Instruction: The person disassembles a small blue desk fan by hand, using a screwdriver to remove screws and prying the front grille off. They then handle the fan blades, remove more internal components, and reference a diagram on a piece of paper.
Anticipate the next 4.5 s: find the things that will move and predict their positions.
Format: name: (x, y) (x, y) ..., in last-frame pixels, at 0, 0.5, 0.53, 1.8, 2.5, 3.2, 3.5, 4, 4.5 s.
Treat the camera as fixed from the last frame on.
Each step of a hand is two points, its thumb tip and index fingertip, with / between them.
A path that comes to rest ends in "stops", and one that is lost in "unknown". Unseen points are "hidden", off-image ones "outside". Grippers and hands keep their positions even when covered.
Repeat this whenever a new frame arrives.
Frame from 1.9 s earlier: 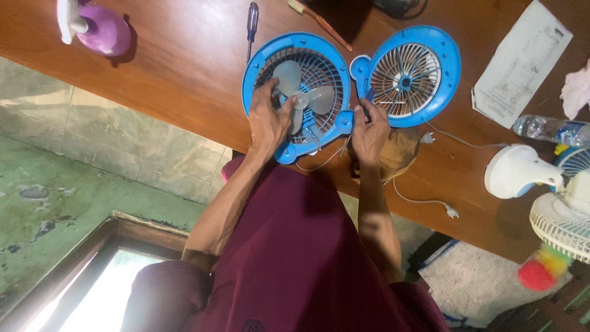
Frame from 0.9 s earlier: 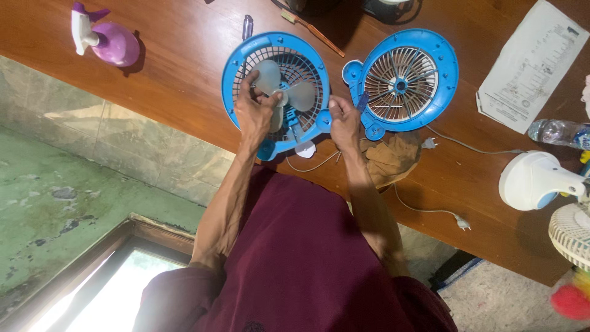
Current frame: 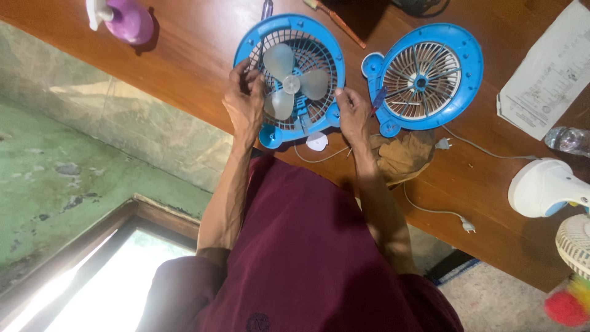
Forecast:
blue fan housing with blades: (289, 80) (296, 81) (298, 81) (380, 86) (327, 77) (341, 67) (352, 70) (422, 76) (455, 81)
left hand: (260, 77)/(247, 60) (236, 79)/(219, 70) (234, 78)/(218, 70) (320, 98)/(328, 97) (280, 81)/(301, 78) (274, 70)/(296, 67) (286, 78)/(297, 77) (311, 118)/(312, 113) (333, 126)/(349, 121)
right hand: (337, 91)/(336, 91) (337, 98)/(332, 103) (338, 100)/(334, 104) (401, 125)/(394, 120) (349, 117)/(342, 115) (357, 107)/(340, 114) (369, 124)/(355, 119) (425, 128)/(418, 121) (455, 130)/(450, 124)

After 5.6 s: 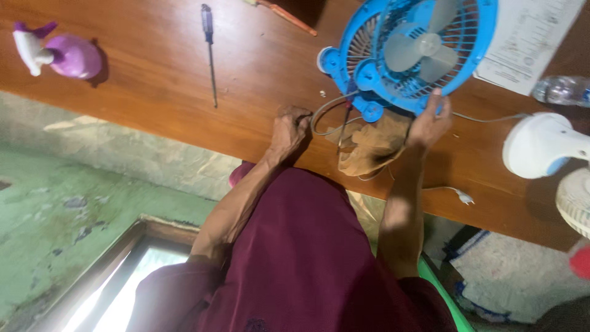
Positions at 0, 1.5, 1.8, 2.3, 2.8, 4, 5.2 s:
left hand: (305, 117)/(308, 113) (302, 105)/(302, 100) (303, 104)/(303, 99) (287, 107)/(285, 103) (303, 106)/(303, 99) (312, 106)/(314, 105) (469, 117)/(473, 96)
right hand: (438, 90)/(435, 87) (331, 106)/(333, 98) (321, 98)/(322, 91) (317, 95)/(317, 94) (335, 103)/(333, 102) (337, 122)/(335, 123) (502, 88)/(502, 87)

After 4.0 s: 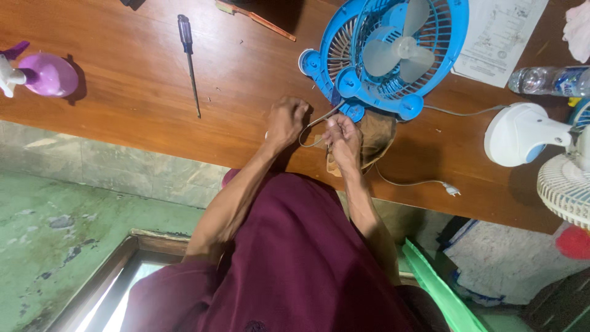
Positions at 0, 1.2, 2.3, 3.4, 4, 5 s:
left hand: (304, 106)/(306, 105) (461, 107)/(463, 86) (470, 82)/(470, 70) (257, 103)/(254, 97) (234, 90)/(232, 85) (202, 67)/(201, 66)
right hand: (330, 120)/(328, 122) (493, 76)/(493, 74) (495, 49)/(497, 42) (336, 99)/(341, 91) (319, 83)/(323, 77) (237, 27)/(241, 25)

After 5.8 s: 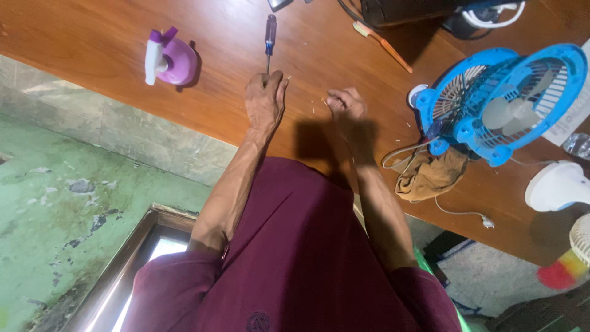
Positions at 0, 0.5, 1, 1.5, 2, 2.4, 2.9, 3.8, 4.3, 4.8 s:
left hand: (283, 80)/(279, 73) (286, 80)/(283, 78) (286, 67)/(284, 63) (293, 68)/(291, 59) (291, 97)/(289, 90) (295, 100)/(293, 89) (342, 125)/(342, 117) (338, 121)/(338, 112) (297, 96)/(292, 83) (308, 85)/(307, 72)
right hand: (331, 99)/(331, 92) (321, 85)/(322, 85) (317, 61)/(317, 55) (311, 118)/(321, 109) (315, 111)/(317, 109) (305, 66)/(309, 64) (380, 133)/(385, 126) (354, 112)/(355, 111) (309, 61)/(310, 59) (389, 130)/(392, 122)

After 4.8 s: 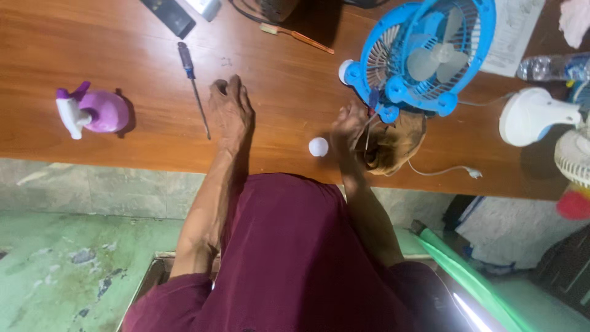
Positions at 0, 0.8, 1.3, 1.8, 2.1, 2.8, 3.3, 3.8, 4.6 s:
left hand: (241, 87)/(236, 75) (244, 70)/(234, 59) (230, 89)/(227, 89) (238, 97)/(235, 97) (260, 99)/(257, 96) (290, 103)/(286, 102) (303, 100)/(300, 97) (317, 101)/(317, 104) (393, 106)/(394, 103)
right hand: (342, 108)/(343, 100) (335, 107)/(336, 101) (240, 82)/(236, 73) (251, 83)/(249, 74) (277, 98)/(275, 92) (301, 111)/(300, 105) (309, 110)/(309, 104) (328, 108)/(327, 99) (429, 98)/(426, 100)

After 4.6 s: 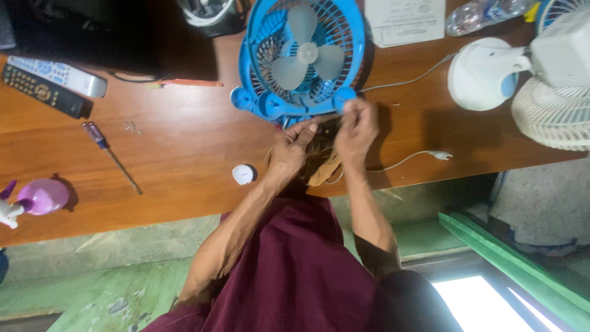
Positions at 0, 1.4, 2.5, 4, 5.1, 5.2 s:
blue fan housing with blades: (306, 53) (306, 53) (319, 78) (381, 118) stops
left hand: (312, 126)/(318, 120) (358, 77)/(356, 59) (269, 103)/(266, 87) (357, 11)/(342, 9) outside outside
right hand: (347, 105)/(347, 107) (411, 19)/(410, 12) (374, 82)/(367, 82) (431, 4)/outside outside outside

